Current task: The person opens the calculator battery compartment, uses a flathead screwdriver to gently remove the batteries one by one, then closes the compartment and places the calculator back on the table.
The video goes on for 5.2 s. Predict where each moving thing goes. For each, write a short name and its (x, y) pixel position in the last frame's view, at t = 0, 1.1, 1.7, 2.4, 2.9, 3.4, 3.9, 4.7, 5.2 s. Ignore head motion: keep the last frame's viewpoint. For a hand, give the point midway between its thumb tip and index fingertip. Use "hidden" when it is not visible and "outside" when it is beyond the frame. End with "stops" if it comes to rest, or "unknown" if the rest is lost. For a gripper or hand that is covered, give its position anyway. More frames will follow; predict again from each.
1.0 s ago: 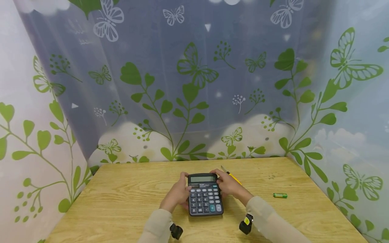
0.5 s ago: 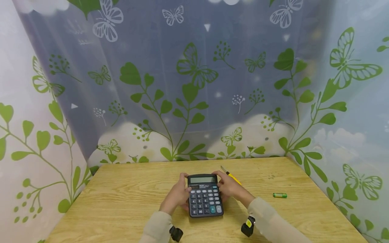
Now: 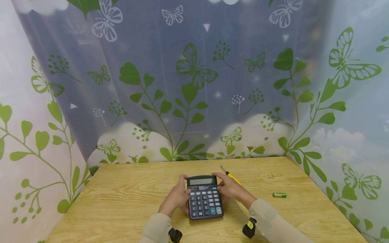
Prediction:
black desktop calculator: (205, 198) (204, 200) (204, 200) (205, 202) (206, 203) (207, 206) stops
left hand: (190, 181) (189, 183) (190, 183) (191, 185) (192, 186) (192, 189) stops
right hand: (214, 178) (214, 180) (214, 181) (215, 183) (216, 185) (217, 188) stops

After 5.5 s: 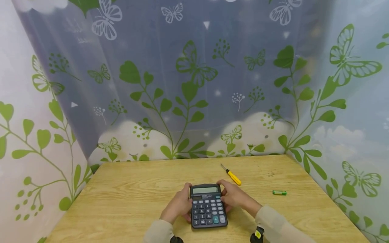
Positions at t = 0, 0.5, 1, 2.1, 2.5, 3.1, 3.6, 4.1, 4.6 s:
left hand: (193, 189) (194, 190) (194, 192) (194, 193) (194, 193) (193, 194) (192, 194) (192, 196) (193, 200)
right hand: (217, 189) (218, 190) (218, 190) (217, 190) (217, 190) (218, 191) (219, 192) (222, 194) (222, 197)

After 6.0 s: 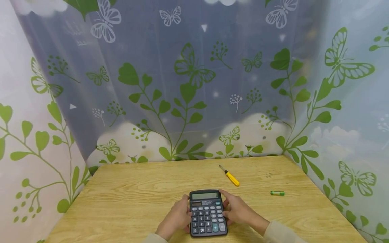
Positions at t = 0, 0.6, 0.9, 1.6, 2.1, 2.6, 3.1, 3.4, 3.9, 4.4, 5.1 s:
black desktop calculator: (207, 213) (206, 212) (205, 212) (202, 211) (200, 210) (198, 208) (197, 207) (197, 207) (196, 205) (195, 205) (193, 204)
left hand: (191, 202) (190, 201) (189, 201) (186, 200) (184, 198) (182, 197) (181, 196) (180, 195) (180, 195) stops
right hand: (220, 198) (218, 197) (217, 197) (214, 196) (212, 195) (210, 194) (209, 193) (208, 192) (208, 192) (207, 191) (205, 190)

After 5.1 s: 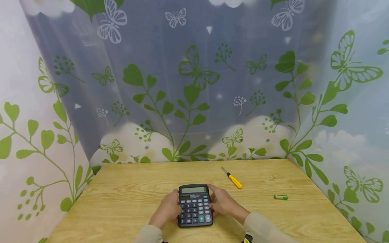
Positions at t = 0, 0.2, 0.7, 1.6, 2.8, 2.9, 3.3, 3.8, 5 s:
black desktop calculator: (195, 205) (194, 205) (192, 204) (189, 201) (185, 196) (184, 196) (184, 194) (182, 192) (178, 188)
left hand: (179, 195) (178, 194) (177, 193) (173, 191) (171, 187) (171, 187) (171, 185) (169, 184) (165, 181)
right hand: (207, 191) (206, 191) (204, 190) (201, 188) (197, 184) (197, 184) (197, 182) (195, 180) (191, 176)

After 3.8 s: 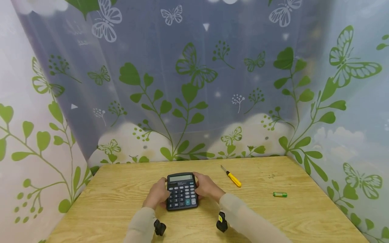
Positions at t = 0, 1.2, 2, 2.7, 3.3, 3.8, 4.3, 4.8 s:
black desktop calculator: (182, 191) (177, 187) (178, 186) (179, 184) (183, 183) (185, 181) (187, 181) (189, 180)
left hand: (168, 184) (164, 180) (164, 178) (166, 177) (169, 176) (171, 175) (173, 174) (175, 174)
right hand: (194, 179) (190, 175) (191, 174) (192, 172) (195, 171) (197, 170) (198, 170) (200, 169)

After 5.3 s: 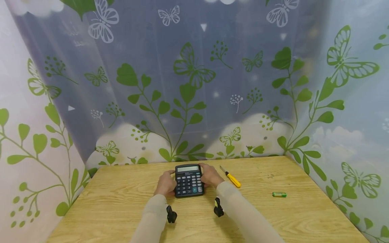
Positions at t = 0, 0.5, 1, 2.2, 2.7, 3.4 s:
black desktop calculator: (189, 180) (192, 179) (194, 178) stops

